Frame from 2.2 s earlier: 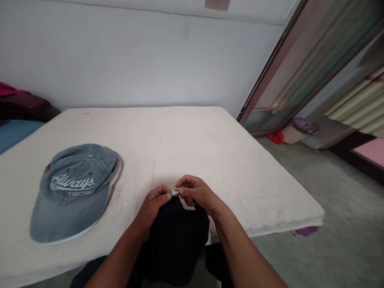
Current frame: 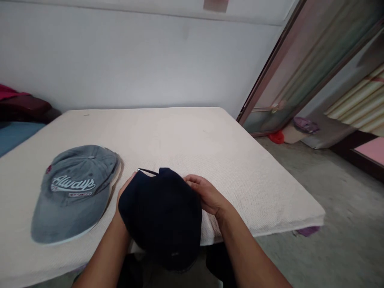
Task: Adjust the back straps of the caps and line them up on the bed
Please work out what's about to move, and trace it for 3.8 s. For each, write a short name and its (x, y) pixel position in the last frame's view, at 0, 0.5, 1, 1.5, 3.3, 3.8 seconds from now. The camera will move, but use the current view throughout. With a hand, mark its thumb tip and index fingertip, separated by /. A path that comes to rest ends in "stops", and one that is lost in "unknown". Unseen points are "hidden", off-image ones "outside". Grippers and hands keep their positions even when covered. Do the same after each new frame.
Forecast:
navy baseball cap: (163, 216) (184, 204) (158, 178) (180, 169) (220, 129) (220, 129)
right hand: (186, 181)/(184, 184) (204, 166)/(204, 167) (197, 188)/(193, 193) (211, 180)/(208, 179) (186, 169)/(186, 167) (178, 168)/(179, 166)

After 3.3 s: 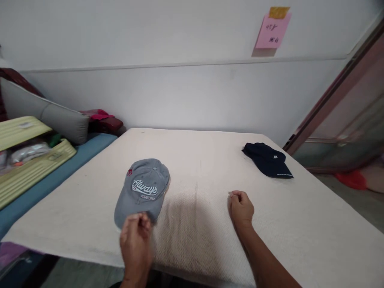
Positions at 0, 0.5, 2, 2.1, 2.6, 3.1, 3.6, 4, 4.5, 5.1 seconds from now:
gray 'Always' baseball cap: (144, 192) (147, 192) (213, 246) (216, 245) (211, 243) (214, 251) (218, 255) (223, 264) stops
left hand: (139, 215)/(140, 217) (139, 200)/(120, 194) (189, 209)/(191, 205) (190, 212)/(190, 204) (184, 202)/(184, 199) (197, 206)/(198, 207) (199, 204)/(198, 203) (203, 206)/(201, 208) (209, 211)/(206, 212) (203, 207)/(202, 217)
right hand: (232, 195)/(233, 194) (224, 193)/(225, 191) (236, 229)/(223, 216) (240, 221)/(234, 210) (226, 201)/(220, 202) (224, 199)/(218, 200) (244, 190)/(242, 189) (223, 197)/(217, 205) (208, 211)/(210, 214) (210, 212)/(208, 221)

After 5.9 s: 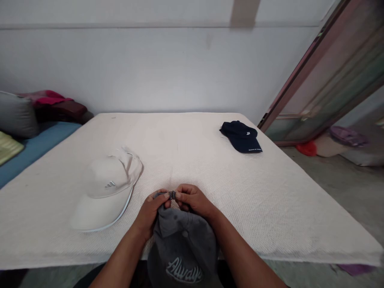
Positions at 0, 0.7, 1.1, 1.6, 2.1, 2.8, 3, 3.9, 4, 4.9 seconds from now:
left hand: (171, 194)/(168, 201) (174, 198)/(171, 205) (172, 199)/(173, 203) (172, 199)/(172, 206) (175, 201)/(175, 200) (177, 202)/(176, 202) (178, 202)/(176, 203) (178, 202)/(176, 200) stops
right hand: (176, 194)/(179, 200) (176, 201)/(171, 195) (176, 201)/(172, 197) (180, 194)/(181, 192) (184, 192)/(183, 189) (179, 200)/(179, 199) (179, 202)/(179, 200) (181, 201)/(181, 198) stops

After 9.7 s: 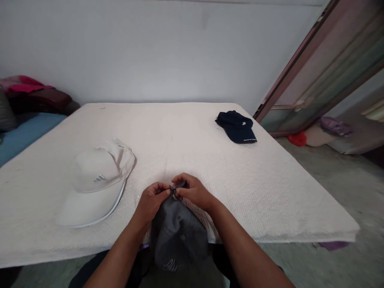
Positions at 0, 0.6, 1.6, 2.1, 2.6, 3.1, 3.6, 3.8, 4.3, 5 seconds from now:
left hand: (173, 190)/(170, 189) (176, 192)/(175, 191) (178, 199)/(180, 195) (177, 194)/(174, 195) (181, 196)/(177, 197) (181, 198)/(178, 197) stops
right hand: (178, 192)/(174, 184) (176, 185)/(174, 186) (183, 184)/(181, 181) (180, 190)/(183, 192) (183, 195)/(186, 197) (184, 195)/(187, 198) (183, 192)/(182, 194) (184, 193)/(183, 195) (185, 195)/(187, 197) (184, 196)/(186, 198)

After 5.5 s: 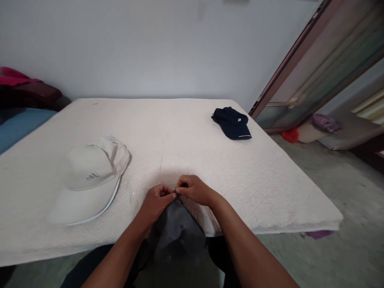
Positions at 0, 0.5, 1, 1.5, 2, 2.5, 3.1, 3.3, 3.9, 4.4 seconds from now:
left hand: (177, 194)/(173, 194) (176, 193)/(173, 194) (174, 195)/(171, 197) (175, 198)/(171, 200) (170, 197)/(167, 199) (172, 192)/(172, 197) (172, 196)/(169, 200) (167, 198)/(164, 203) stops
right hand: (178, 190)/(179, 192) (177, 190)/(179, 192) (178, 199)/(173, 193) (178, 203)/(177, 196) (176, 199)/(177, 192) (176, 199)/(172, 192) (177, 201)/(173, 194) (176, 203)/(173, 197) (172, 203)/(169, 194) (175, 205)/(176, 201)

